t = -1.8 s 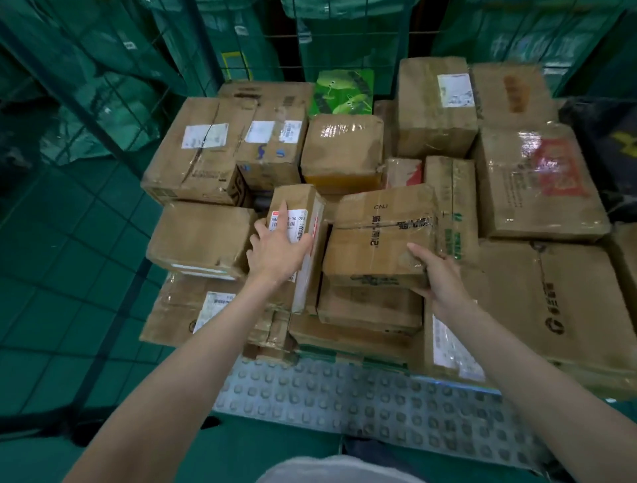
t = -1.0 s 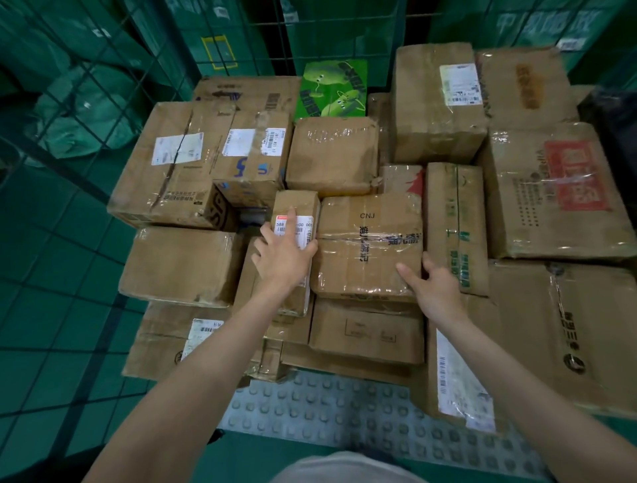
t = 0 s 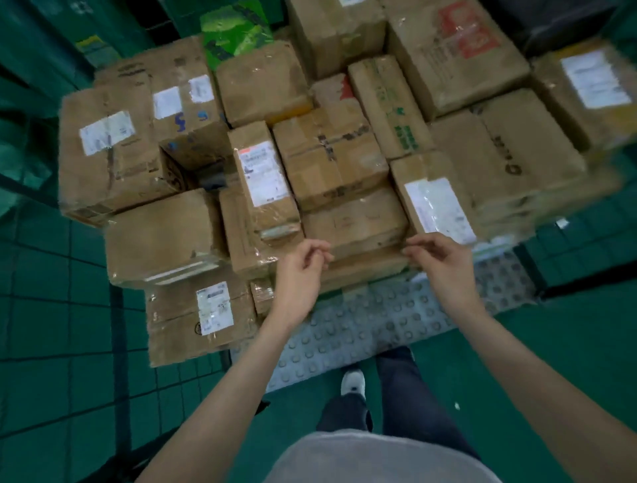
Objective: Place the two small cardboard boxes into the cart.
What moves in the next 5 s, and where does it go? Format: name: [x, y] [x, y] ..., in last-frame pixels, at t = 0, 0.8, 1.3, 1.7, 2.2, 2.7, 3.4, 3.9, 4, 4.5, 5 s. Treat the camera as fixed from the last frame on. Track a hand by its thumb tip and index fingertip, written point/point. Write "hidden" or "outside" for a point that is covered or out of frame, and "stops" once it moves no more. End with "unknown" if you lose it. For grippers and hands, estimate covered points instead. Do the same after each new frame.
left hand: [316, 253]/[332, 250] outside outside outside outside outside outside outside outside outside outside
right hand: [413, 252]/[407, 246] outside outside outside outside unknown

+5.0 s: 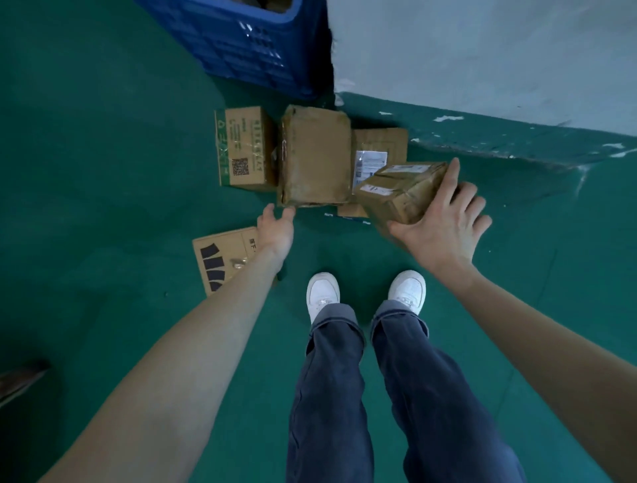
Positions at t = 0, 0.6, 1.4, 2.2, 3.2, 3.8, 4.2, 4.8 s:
small cardboard box with two narrow labels: [403, 197] [379, 201] [393, 207] outside outside hidden hidden hidden
plain taped cardboard box: [316, 156] [312, 159] [301, 160] outside outside hidden hidden hidden
left hand: [288, 205]/[269, 201] [295, 167]/[281, 188] [323, 197]/[265, 178] outside outside unknown
right hand: [385, 217]/[460, 161] [358, 210]/[423, 168] [369, 218]/[445, 174] unknown

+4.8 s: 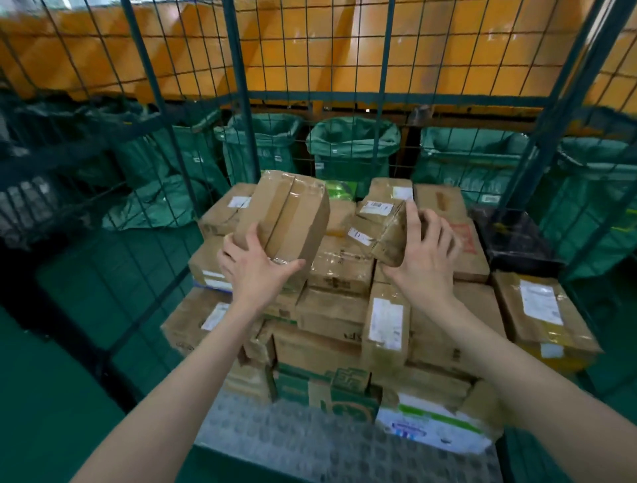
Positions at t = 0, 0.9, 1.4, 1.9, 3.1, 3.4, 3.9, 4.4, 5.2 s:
small cardboard box with two narrow labels: [380, 229] [327, 179] [287, 202] [268, 213] [263, 228] [269, 234] stops
plain taped cardboard box: [284, 219] [261, 168] [219, 177] [212, 190] [210, 192] [210, 192] [219, 184] [211, 178] hidden
left hand: [302, 256]/[252, 223] [271, 181]/[238, 168] [232, 192]/[201, 179] [219, 191]/[203, 185] [209, 193]/[202, 185] [211, 192]/[202, 184] [219, 202]/[214, 185] [217, 210]/[220, 198] [289, 376]/[292, 387]
right hand: [381, 268]/[413, 203] [331, 200]/[336, 156] [287, 223]/[292, 179] [258, 228]/[282, 196] [258, 226]/[277, 237] [267, 237]/[282, 232] [266, 252]/[273, 228] [269, 233]/[270, 225] [317, 467]/[316, 454]

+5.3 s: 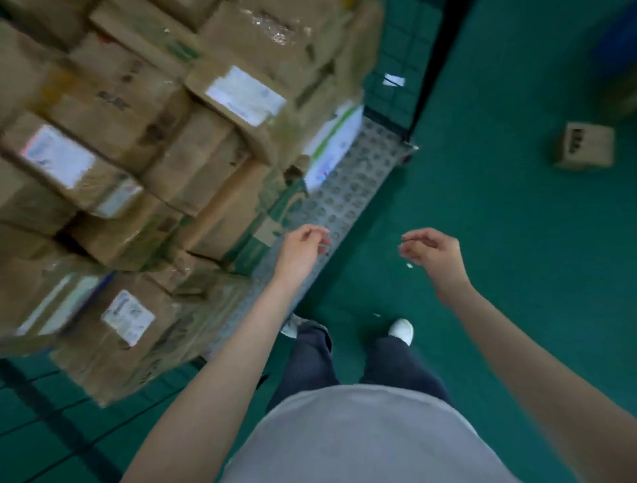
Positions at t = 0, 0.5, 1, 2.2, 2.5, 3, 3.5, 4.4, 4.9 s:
cardboard box with black fan logo: [585, 145] [585, 145] [585, 145] [585, 145] [585, 145] [613, 140] outside outside outside
left hand: [314, 233]/[328, 237] [520, 237]/[538, 241] outside outside/[635, 93] [581, 128]/[571, 133] [605, 121]/[590, 131] outside outside outside
right hand: [410, 249]/[405, 243] [630, 301]/[632, 292] outside outside [633, 146]/[636, 146] [633, 148]/[634, 150] outside outside outside

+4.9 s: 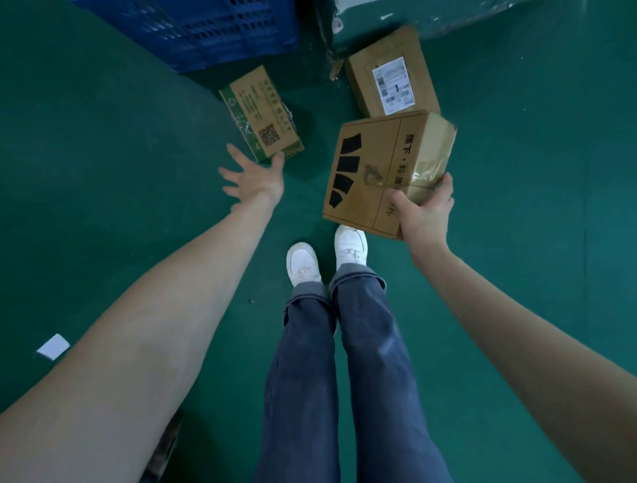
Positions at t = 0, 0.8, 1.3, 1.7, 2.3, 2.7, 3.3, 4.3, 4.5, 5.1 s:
cardboard box with black fan logo: [386, 174] [387, 179] [484, 291] outside outside outside hidden hidden outside outside
cardboard box with green print and QR code: [262, 115] [267, 140] [199, 250] outside outside outside outside outside outside outside
left hand: [275, 153]/[225, 148] [294, 151]/[231, 143] [221, 347]/[72, 326] outside outside outside outside unknown
right hand: [392, 191]/[445, 174] [387, 195]/[437, 175] [499, 348]/[635, 257] outside/[611, 460] outside outside unknown

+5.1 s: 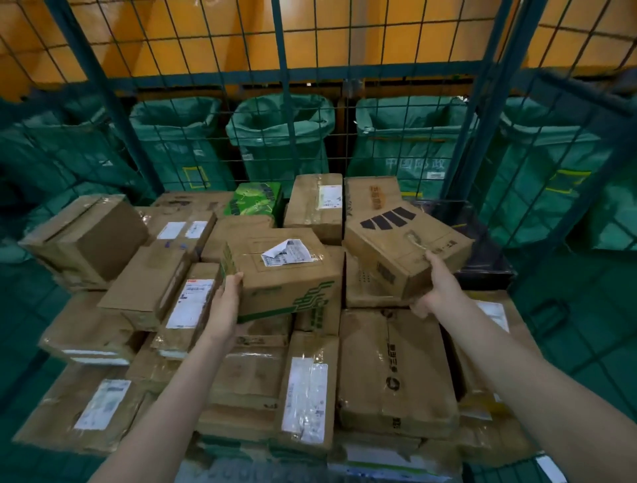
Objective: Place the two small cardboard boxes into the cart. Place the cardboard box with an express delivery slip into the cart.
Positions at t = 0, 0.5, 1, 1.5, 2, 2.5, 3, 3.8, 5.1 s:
cardboard box with black fan logo: [407, 247] [383, 244] [381, 243] [381, 243] [381, 243] [381, 243] [381, 243] [381, 243] hidden
cardboard box with green print and QR code: [281, 271] [257, 260] [263, 252] [272, 251] [299, 257] [312, 254] [311, 252] [311, 252] hidden
left hand: [239, 275]/[249, 277] [214, 254]/[227, 260] [212, 247]/[227, 250] [210, 229]/[228, 243] [211, 254]/[217, 248] [207, 264]/[218, 260] [231, 273]/[241, 271] [250, 369]/[263, 377] unknown
right hand: [419, 246]/[413, 260] [369, 245]/[379, 262] [340, 249]/[346, 258] [320, 235]/[322, 239] [320, 256]/[334, 270] [324, 261]/[334, 273] [345, 276]/[347, 278] [343, 418]/[336, 410] unknown

